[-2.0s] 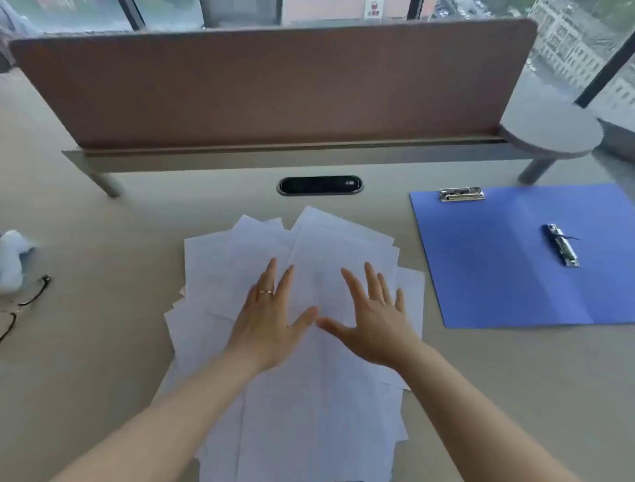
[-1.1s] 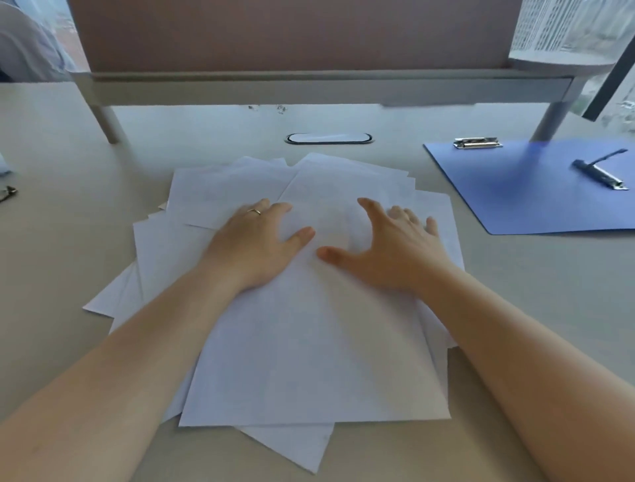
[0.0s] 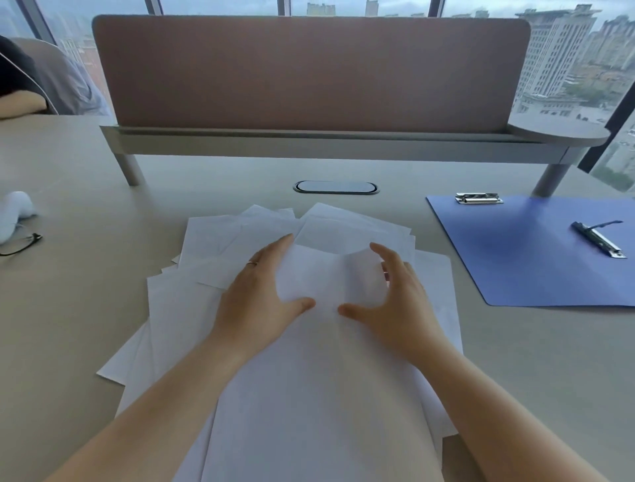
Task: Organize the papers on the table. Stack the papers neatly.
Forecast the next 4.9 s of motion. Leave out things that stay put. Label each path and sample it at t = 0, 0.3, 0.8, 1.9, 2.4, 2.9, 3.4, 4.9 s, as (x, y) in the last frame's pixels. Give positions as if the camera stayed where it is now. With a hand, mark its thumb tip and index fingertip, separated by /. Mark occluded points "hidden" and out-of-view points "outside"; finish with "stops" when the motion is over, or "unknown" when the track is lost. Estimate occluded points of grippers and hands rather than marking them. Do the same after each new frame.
white paper sheet, top of a growing stack: (325, 363) (325, 358) (328, 330) (262, 265) (291, 270) (304, 304) (309, 312) (312, 288)
white paper sheet: hidden hidden hidden (346, 314) (359, 328) hidden hidden hidden
left hand: (314, 299)/(287, 232) (307, 283)/(267, 223) (291, 277)/(290, 270) (236, 249)/(245, 245) (231, 243)/(241, 240) (245, 251)/(262, 256) (271, 269)/(257, 247) (264, 253)/(271, 250)
right hand: (338, 306)/(369, 241) (377, 276)/(374, 243) (404, 258)/(419, 231) (331, 342)/(357, 264) (326, 344)/(339, 275) (368, 325)/(354, 294) (362, 301)/(350, 285) (370, 283)/(359, 283)

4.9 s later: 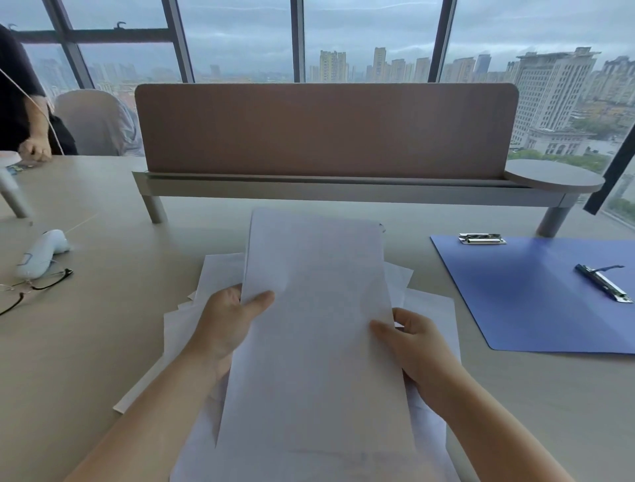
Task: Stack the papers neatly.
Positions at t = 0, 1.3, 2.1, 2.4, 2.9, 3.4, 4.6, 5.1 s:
white paper sheet, top of a growing stack: (317, 328) (250, 258) (252, 252) (252, 248) (259, 249) (287, 283) (269, 267) (301, 319)
white paper sheet: hidden (323, 319) (323, 319) (320, 321) (316, 325) (353, 318) hidden hidden
white paper sheet: hidden hidden hidden hidden hidden hidden (330, 327) (332, 380)
left hand: (273, 294)/(280, 291) (246, 295)/(243, 284) (245, 292)/(242, 282) (246, 287)/(246, 281) (243, 286)/(243, 286) (242, 279)/(247, 272) (241, 290)/(258, 293) (258, 286)/(267, 283)
right hand: (373, 325)/(363, 325) (320, 332)/(354, 303) (308, 305)/(353, 266) (314, 301)/(357, 275) (316, 298)/(355, 284) (377, 304)/(365, 301) (328, 344)/(368, 310) (370, 328)/(371, 287)

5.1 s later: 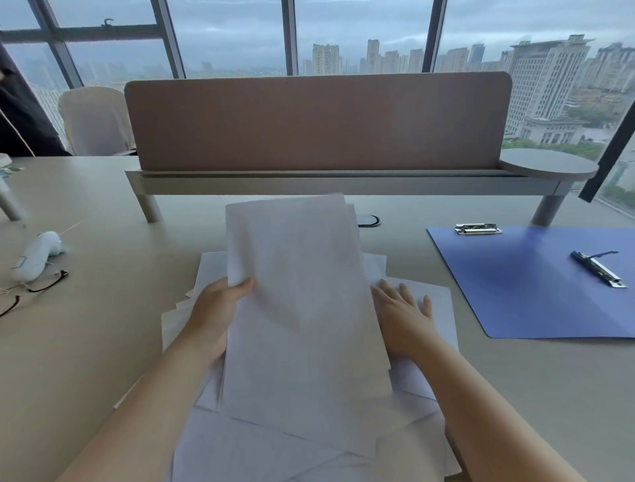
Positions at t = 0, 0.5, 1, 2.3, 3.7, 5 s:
white paper sheet, top of a growing stack: (300, 313) (315, 314) (317, 317) (308, 188) (264, 259) (304, 240)
white paper sheet: (332, 373) (306, 419) (307, 423) hidden hidden hidden
white paper sheet: hidden hidden hidden (313, 360) (304, 342) hidden
left hand: (255, 282)/(265, 279) (282, 279)/(285, 281) (287, 285)/(286, 288) (248, 205)/(239, 182) (246, 280)/(254, 276) (259, 246)/(254, 228)
right hand: (369, 320)/(368, 280) (364, 322)/(357, 283) (362, 325)/(355, 284) (367, 228)/(362, 214) (352, 319)/(339, 317) (356, 255)/(347, 253)

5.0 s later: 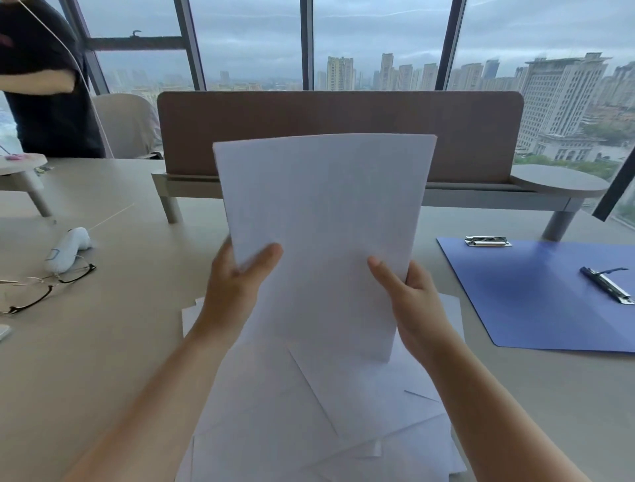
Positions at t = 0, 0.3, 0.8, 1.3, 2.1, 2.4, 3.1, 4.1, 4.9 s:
white paper sheet, top of a growing stack: (322, 244) (291, 232) (256, 247) (270, 248) (312, 284) (313, 284) (234, 262) (256, 253) (271, 246)
white paper sheet: (352, 378) (352, 378) (352, 378) (342, 347) hidden hidden hidden hidden hidden
white paper sheet: hidden hidden hidden hidden hidden hidden (293, 328) (301, 329) (308, 323)
left hand: (280, 246)/(277, 230) (257, 260)/(262, 256) (249, 278)/(256, 272) (254, 275)/(255, 266) (278, 289)/(272, 267) (273, 280)/(269, 262) (228, 295)/(252, 278) (249, 287)/(245, 284) (249, 273)/(255, 271)
right hand: (370, 259)/(361, 257) (377, 268)/(359, 279) (344, 335)/(380, 285) (351, 340)/(387, 301) (376, 280)/(360, 284) (362, 293)/(351, 289) (348, 322)/(384, 280) (327, 318)/(319, 315) (339, 318)/(332, 306)

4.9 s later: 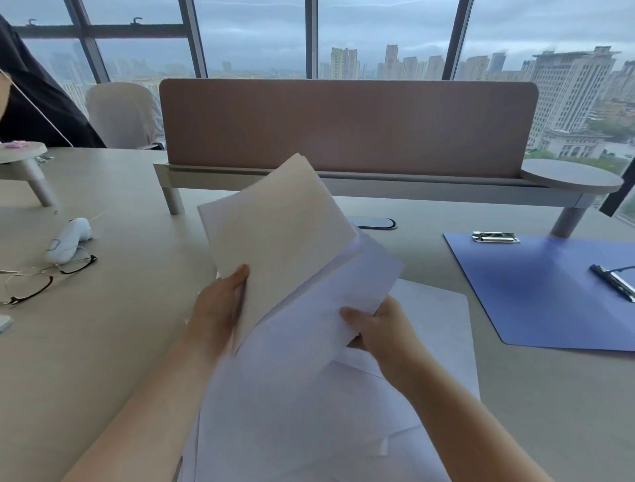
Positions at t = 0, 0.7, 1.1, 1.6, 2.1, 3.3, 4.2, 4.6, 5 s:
white paper sheet, top of a growing stack: (276, 238) (318, 301) (325, 307) (253, 254) (258, 251) (272, 254) (313, 293) (313, 300) (287, 281)
white paper sheet: (427, 328) (427, 328) (427, 328) (427, 328) (377, 325) hidden hidden hidden hidden
left hand: (254, 267)/(259, 265) (270, 280)/(280, 280) (286, 284)/(289, 275) (267, 280)/(260, 276) (250, 283)/(253, 272) (252, 281)/(251, 274) (268, 281)/(274, 266) (274, 285)/(283, 279) unknown
right hand: (346, 313)/(338, 301) (384, 264)/(369, 269) (367, 273)/(365, 270) (373, 305)/(403, 280) (382, 305)/(424, 295) (354, 289)/(359, 296) (371, 298)/(352, 280) (368, 280)/(354, 277) (335, 330)/(352, 294)

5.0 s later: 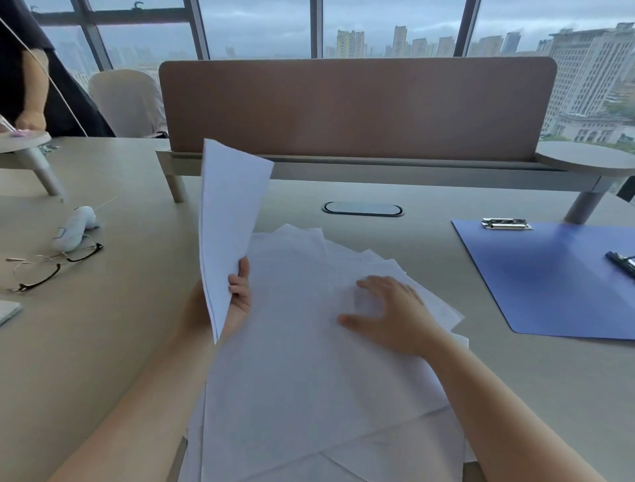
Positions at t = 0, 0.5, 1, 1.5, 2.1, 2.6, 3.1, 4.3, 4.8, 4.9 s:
white paper sheet, top of a growing stack: (290, 268) (254, 242) (241, 231) (242, 223) (307, 274) (247, 248) (266, 237) (253, 223) (284, 246) (299, 253)
white paper sheet: (317, 363) (317, 363) (307, 359) (337, 315) hidden hidden hidden hidden hidden hidden
white paper sheets: hidden hidden hidden hidden hidden (309, 345) (309, 345) (319, 343) (344, 348) (341, 362)
right hand: (339, 317)/(357, 282) (326, 337)/(347, 282) (322, 335)/(355, 295) (376, 280)/(368, 289) (370, 284)/(348, 268) (378, 256)/(372, 262) (327, 300)/(340, 285) (368, 269)/(373, 275) (378, 301)/(371, 305) (363, 304)/(357, 308)

